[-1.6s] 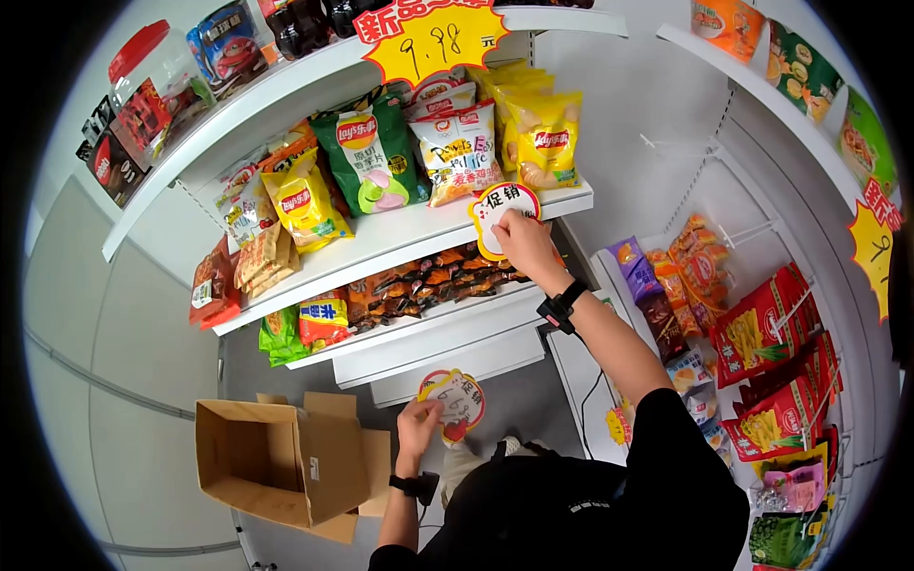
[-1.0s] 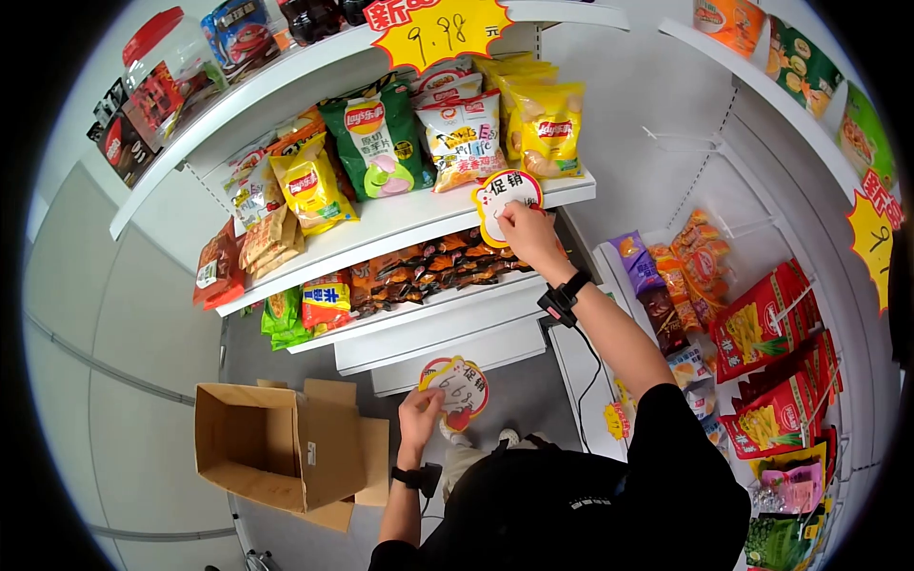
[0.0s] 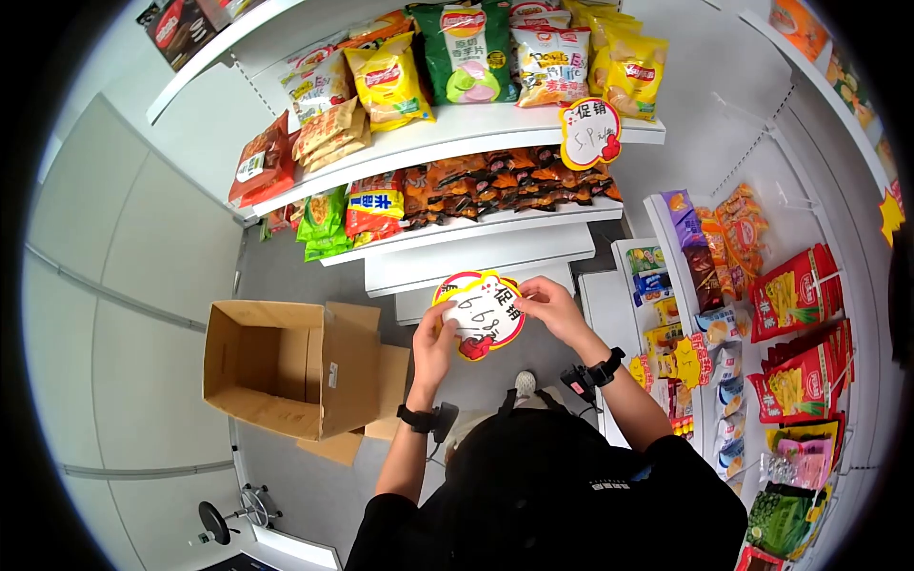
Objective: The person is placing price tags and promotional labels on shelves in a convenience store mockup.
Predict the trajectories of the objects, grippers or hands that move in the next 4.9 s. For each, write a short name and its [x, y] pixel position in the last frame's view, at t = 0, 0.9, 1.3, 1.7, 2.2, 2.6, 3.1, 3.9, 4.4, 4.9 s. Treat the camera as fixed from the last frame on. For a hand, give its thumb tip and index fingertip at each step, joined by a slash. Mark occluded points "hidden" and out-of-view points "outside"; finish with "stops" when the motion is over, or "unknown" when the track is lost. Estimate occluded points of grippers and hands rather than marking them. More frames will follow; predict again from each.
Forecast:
promo price tag marked 6.68: [486, 314] [414, 433] [436, 446] [433, 437] [406, 456] [429, 434] [431, 428] [414, 433] [472, 364] [561, 257]
promo price tag marked 59.99: [456, 293] [430, 402] [454, 406] [454, 406] [412, 398] [401, 396] [409, 415] [421, 386] [467, 390] [474, 310]
left hand: [455, 323]/[453, 304] [395, 413]/[402, 412] [425, 416]/[425, 418] [427, 412]/[426, 410] [386, 389]/[388, 389] [382, 399]/[388, 390] [400, 411]/[406, 404] [397, 409]/[400, 401] [457, 378]/[453, 378] [460, 312]/[460, 308]
right hand: [519, 301]/[518, 295] [442, 413]/[447, 409] [461, 426]/[465, 421] [456, 435]/[454, 427] [446, 452]/[437, 450] [463, 434]/[465, 427] [466, 422]/[467, 412] [446, 444]/[437, 432] [493, 363]/[492, 351] [568, 260]/[567, 255]

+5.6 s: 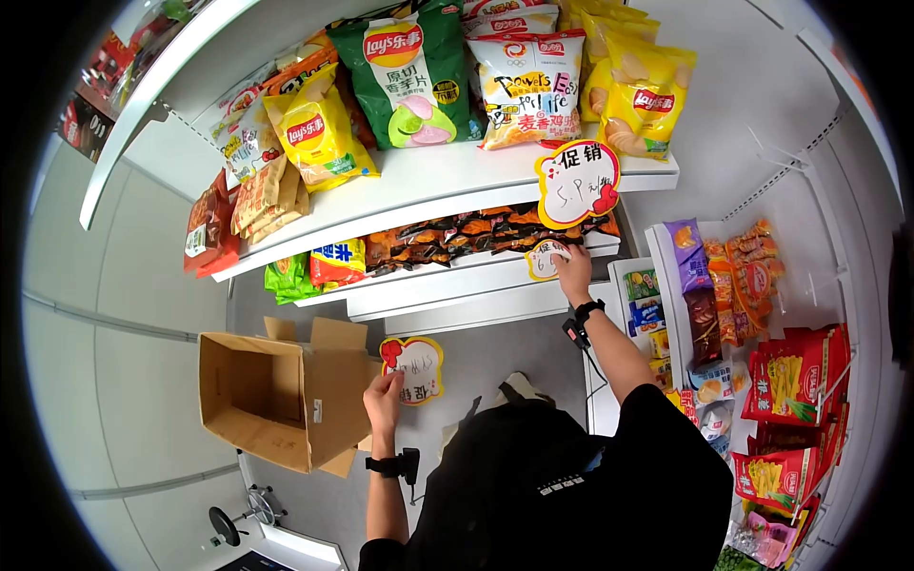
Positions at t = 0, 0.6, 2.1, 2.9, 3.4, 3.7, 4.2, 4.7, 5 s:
promo price tag marked 59.99: [414, 368] [420, 360] [420, 378] [336, 396] [326, 404] [325, 398] [241, 301] [99, 174] [104, 165]
left hand: [399, 377]/[399, 373] [404, 366]/[405, 364] [392, 382]/[397, 374] [324, 405]/[329, 395] [313, 408]/[316, 399] [309, 407]/[311, 402] [305, 398]/[309, 397] [294, 408]/[299, 404] [294, 409]/[299, 404]
right hand: [554, 256]/[565, 251] [550, 257]/[555, 261] [421, 360]/[415, 359] [344, 391]/[344, 389] [326, 410]/[329, 400] [326, 404]/[328, 391] [234, 321]/[239, 302] [80, 211]/[87, 184] [83, 194]/[91, 165]

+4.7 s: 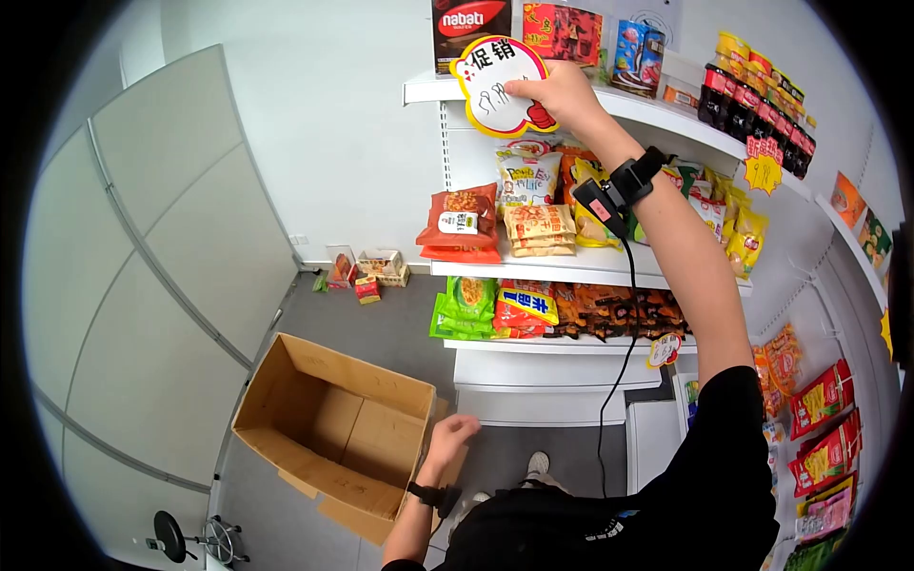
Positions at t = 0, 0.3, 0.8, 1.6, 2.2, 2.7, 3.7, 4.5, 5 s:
left hand: [475, 424]/[477, 423] [473, 426]/[476, 423] [478, 420]/[481, 418] [474, 422]/[477, 421] [487, 430]/[492, 431] [528, 496]/[531, 500] outside outside outside
right hand: [507, 87]/[511, 80] [508, 82]/[521, 74] [504, 91]/[516, 85] [520, 94]/[524, 97] [594, 273]/[590, 272] [696, 478]/[686, 475] outside unknown

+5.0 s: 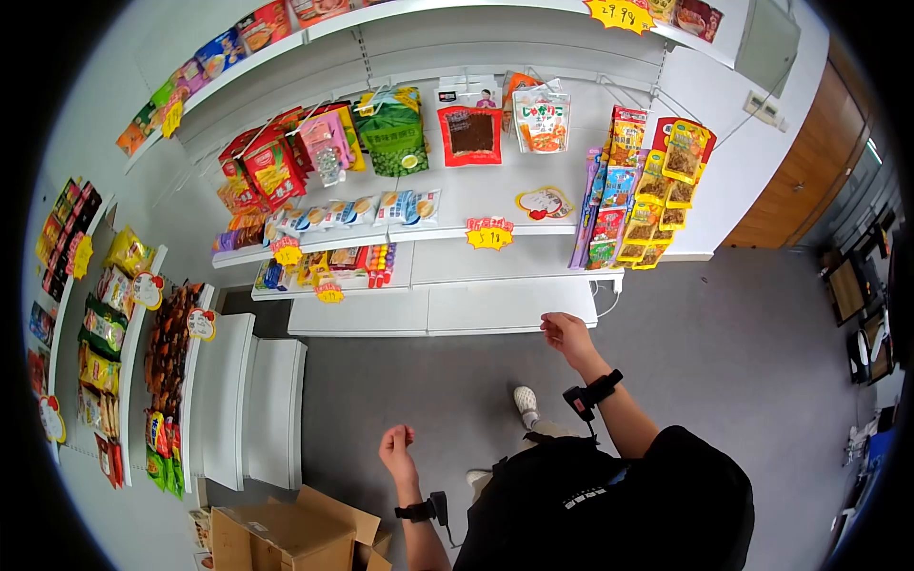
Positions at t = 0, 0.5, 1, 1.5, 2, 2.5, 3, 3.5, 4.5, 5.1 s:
promo price tag marked 13.5: [543, 203] [543, 203] [539, 209] [544, 192] [528, 187] [479, 230] [396, 311] [307, 407] [201, 404] [177, 398]
left hand: [398, 428]/[405, 429] [430, 355]/[437, 358] [435, 369]/[440, 370] [447, 340]/[453, 343] [452, 324]/[457, 327] [459, 285]/[458, 284] [399, 345]/[402, 343] [323, 440]/[325, 435] [216, 429]/[217, 427] [190, 419]/[193, 418]
right hand: [551, 316]/[544, 319] [547, 220]/[551, 218] [544, 216]/[546, 216] [548, 199]/[553, 200] [545, 197]/[547, 194] [499, 225]/[494, 223] [415, 292]/[410, 295] [327, 378]/[325, 383] [209, 388]/[212, 392] [183, 385]/[185, 385]

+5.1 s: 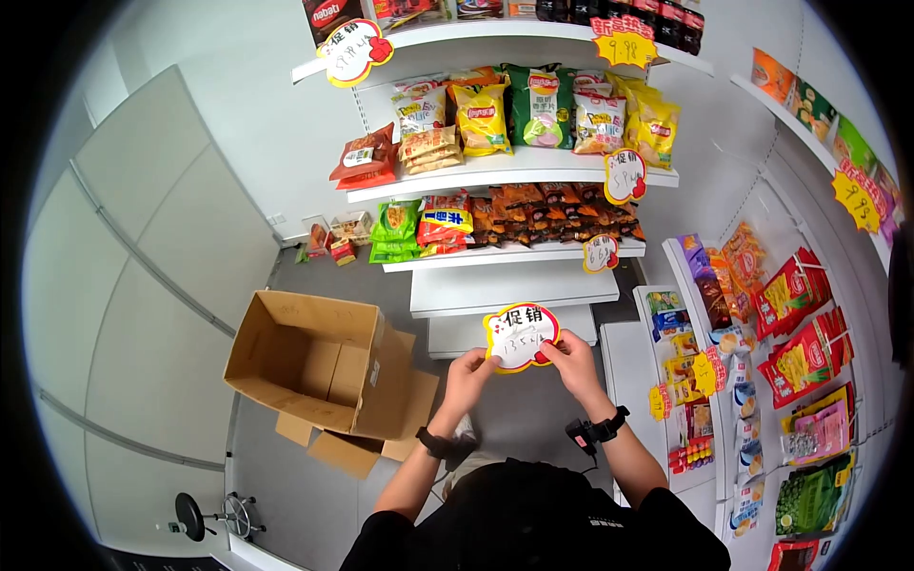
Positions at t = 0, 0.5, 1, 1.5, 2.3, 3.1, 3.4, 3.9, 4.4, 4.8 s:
promo price tag marked 13.5: [521, 337] [426, 216] [416, 179] [417, 174] [416, 172] [425, 181] stops
left hand: [496, 358]/[497, 356] [417, 244]/[416, 247] [409, 199]/[407, 208] [413, 195]/[412, 205] [422, 186]/[424, 181] [416, 203]/[423, 206] [441, 248]/[446, 252] [524, 322]/[529, 326] [617, 452]/[615, 454] [674, 506]/[671, 506]
right hand: [544, 345]/[543, 341] [450, 224]/[454, 221] [438, 185]/[446, 182] [436, 180]/[450, 172] [433, 182]/[449, 164] [469, 201]/[481, 190] [501, 238]/[513, 234] [603, 380]/[607, 382] outside outside

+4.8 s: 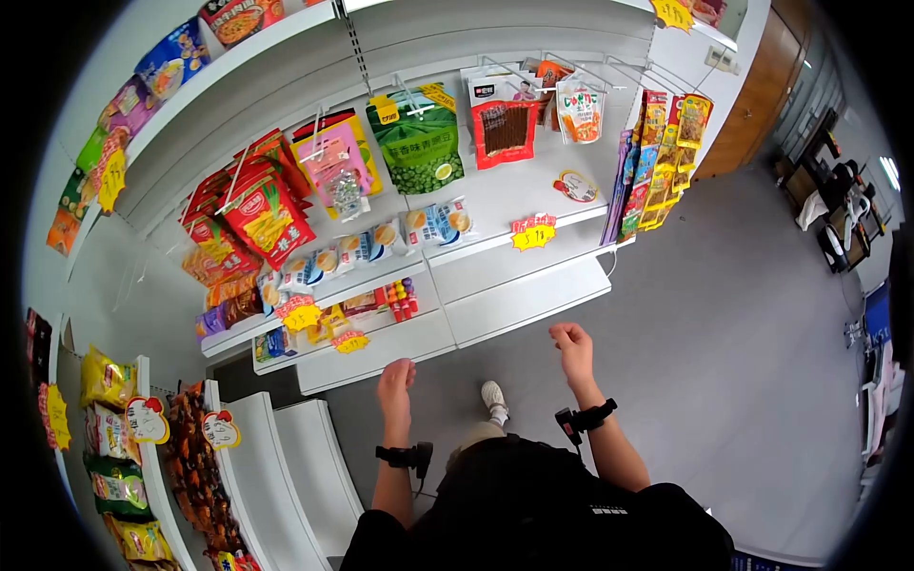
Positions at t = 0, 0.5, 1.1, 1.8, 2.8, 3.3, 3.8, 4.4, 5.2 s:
promo price tag marked 5.98: [576, 186] [576, 186] [575, 186] [571, 195] [470, 257] [357, 420] [351, 529] [293, 570] outside
left hand: [403, 362]/[407, 361] [429, 271]/[434, 273] [450, 282]/[453, 286] [492, 279]/[492, 283] [447, 330]/[433, 327] [386, 448]/[384, 441] [365, 538]/[334, 549] outside outside
right hand: [556, 329]/[552, 331] [569, 250]/[568, 254] [577, 192]/[589, 184] [587, 189]/[588, 191] [509, 244]/[505, 239] [377, 393]/[372, 394] [338, 507]/[337, 518] [276, 555]/[269, 557] outside

